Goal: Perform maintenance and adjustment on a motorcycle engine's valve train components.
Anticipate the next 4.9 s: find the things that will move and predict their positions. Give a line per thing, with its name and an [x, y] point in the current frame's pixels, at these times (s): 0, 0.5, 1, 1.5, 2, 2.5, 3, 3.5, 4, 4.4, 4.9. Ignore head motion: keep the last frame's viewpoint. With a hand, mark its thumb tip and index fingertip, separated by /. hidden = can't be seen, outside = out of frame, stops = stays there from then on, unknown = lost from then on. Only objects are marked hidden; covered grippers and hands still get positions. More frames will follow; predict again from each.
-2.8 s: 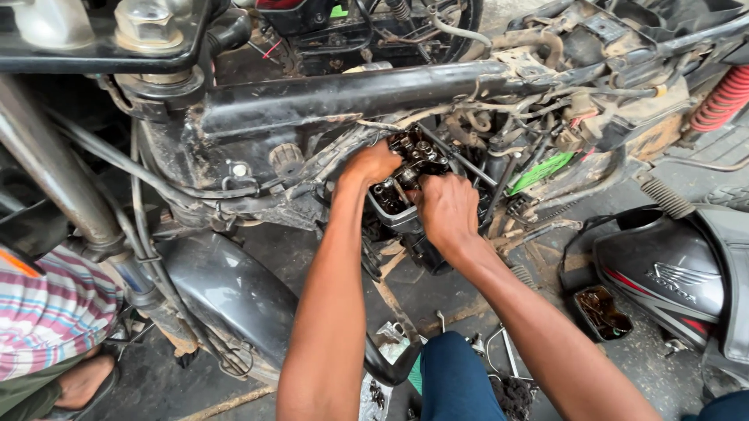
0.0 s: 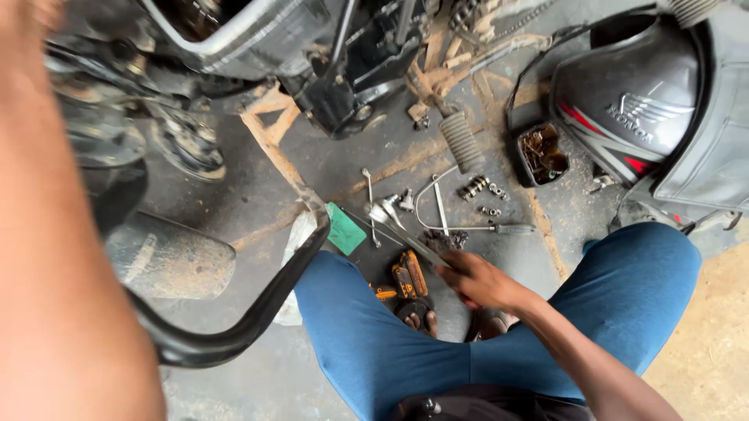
large silver ring spanner: [419, 248] [505, 225] [550, 151] [520, 132] [540, 151] [502, 175] [526, 30] outside outside outside [463, 114]
right hand: [441, 274]/[442, 253] [589, 304]/[574, 276] [633, 234]/[631, 182] [593, 186]/[564, 143] [629, 220]/[604, 185] [576, 247]/[557, 213] [614, 142]/[596, 42] outside outside outside unknown

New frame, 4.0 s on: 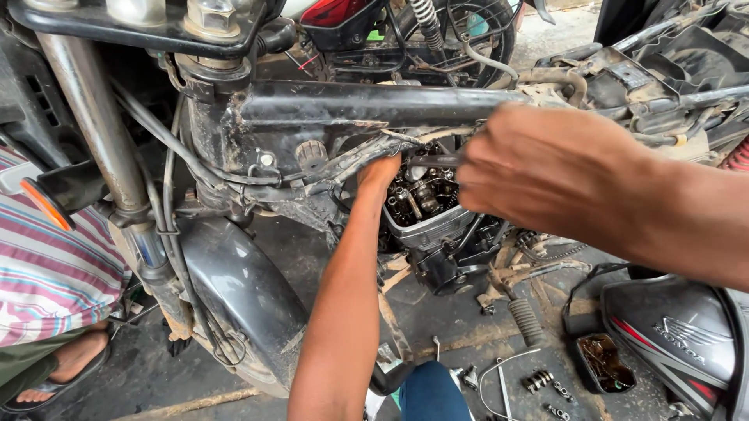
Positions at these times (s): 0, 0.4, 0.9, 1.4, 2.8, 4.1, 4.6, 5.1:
large silver ring spanner: [454, 161] [514, 162] [504, 283] [494, 397] stops
left hand: [400, 142]/[388, 136] [411, 146]/[401, 144] [405, 162]/[392, 167] [400, 160]/[392, 163] [417, 155]/[408, 155] [405, 180]/[398, 162] [407, 177]/[402, 168] [405, 178]/[403, 175]
right hand: [514, 177]/[558, 163] [652, 222]/[674, 204] unknown

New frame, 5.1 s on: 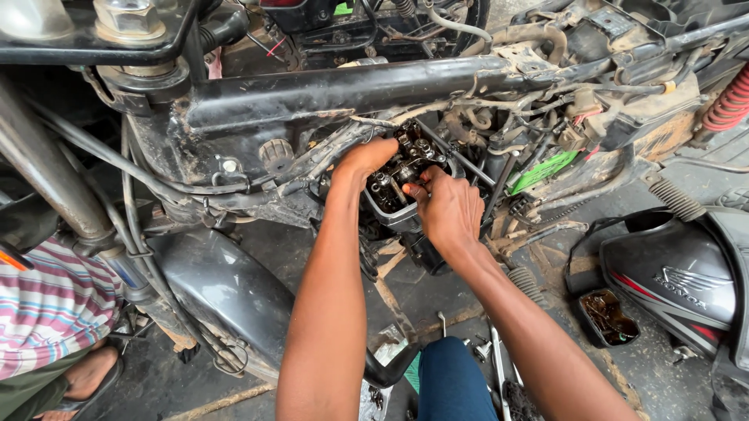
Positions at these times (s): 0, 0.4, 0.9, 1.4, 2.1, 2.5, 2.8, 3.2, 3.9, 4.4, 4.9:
left hand: [392, 156]/[391, 154] [392, 161]/[388, 160] [389, 169]/[392, 174] [389, 170]/[387, 176] [394, 160]/[397, 167] [397, 169]/[393, 170] [398, 160]/[392, 170] [401, 157]/[387, 168] [398, 159]/[386, 147] [407, 188]/[374, 121] [403, 188]/[386, 146]
right hand: [407, 187]/[426, 181] [409, 193]/[424, 187] [408, 203]/[420, 192] [415, 196]/[413, 199] [419, 193]/[414, 186] [422, 196]/[419, 193] [419, 190]/[417, 188] [415, 192]/[423, 192] [410, 189]/[420, 179] [480, 320]/[471, 302] [421, 216]/[421, 200]

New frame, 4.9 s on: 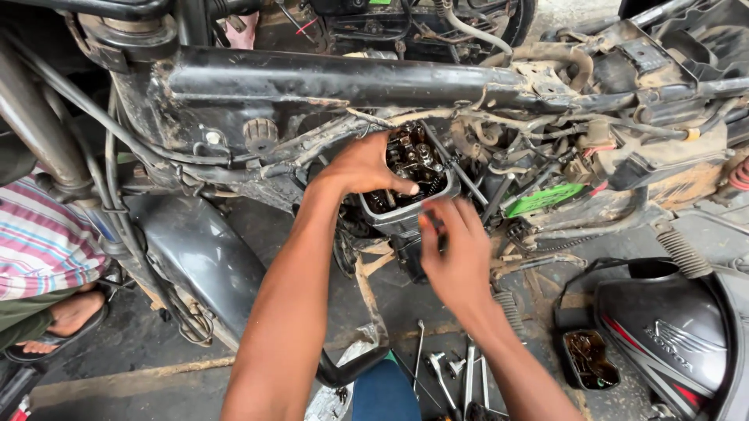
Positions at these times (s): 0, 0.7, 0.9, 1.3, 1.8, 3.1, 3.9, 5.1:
left hand: [411, 193]/[403, 145] [406, 163]/[402, 150] [409, 158]/[405, 147] [413, 159]/[394, 160] [416, 167]/[389, 173] [406, 156]/[402, 138] [404, 159]/[400, 144] [393, 162]/[387, 152]
right hand: [423, 227]/[426, 211] [411, 201]/[430, 191] [409, 199]/[428, 189] [409, 203]/[428, 201] [409, 201]/[428, 201] [416, 189]/[437, 201] [416, 196]/[427, 193] [411, 198]/[423, 184]

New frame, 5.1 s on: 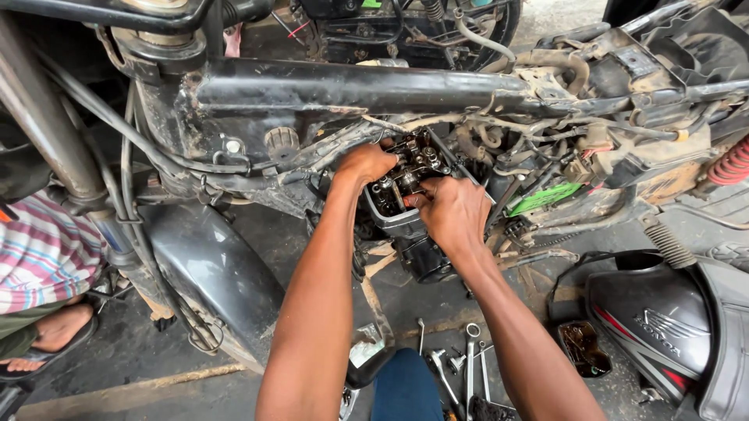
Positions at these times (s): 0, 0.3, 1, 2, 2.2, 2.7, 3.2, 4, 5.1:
left hand: [391, 164]/[384, 154] [405, 156]/[392, 141] [407, 215]/[388, 141] [405, 146]/[400, 151] [405, 146]/[403, 145] [408, 144]/[390, 152] [408, 148]/[396, 156] [412, 141]/[393, 145] [413, 162]/[407, 163]
right hand: [410, 198]/[422, 184] [414, 199]/[425, 188] [420, 206]/[428, 184] [414, 206]/[421, 164] [417, 211]/[424, 164] [423, 205]/[425, 162] [421, 206]/[424, 162] [421, 210]/[427, 159] [428, 203]/[423, 160]

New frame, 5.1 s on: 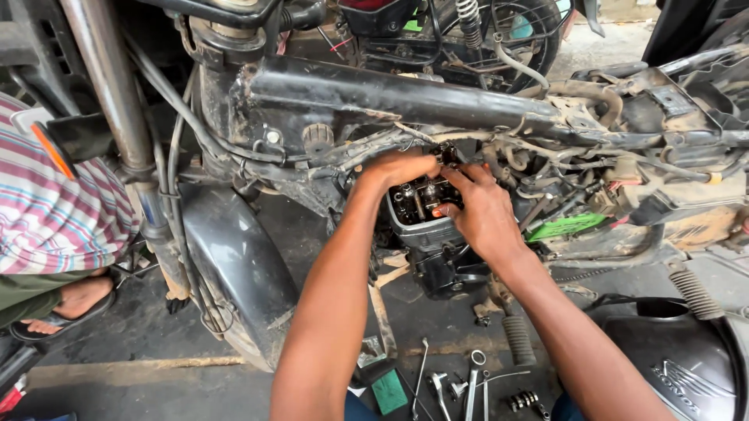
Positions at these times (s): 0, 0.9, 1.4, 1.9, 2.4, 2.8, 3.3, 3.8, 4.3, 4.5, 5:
thin metal rod: [417, 399] [417, 399] [417, 399] [415, 374] [447, 304] [452, 162] hidden hidden hidden hidden hidden
right hand: [445, 210]/[444, 168] [431, 411]/[435, 399] [464, 420]/[463, 416] [404, 401]/[406, 396] [478, 409]/[456, 411] [514, 209]/[474, 167] [439, 162]/[443, 156] [432, 145]/[430, 130] [433, 151]/[427, 132] [437, 154]/[429, 134] [466, 156]/[460, 140]

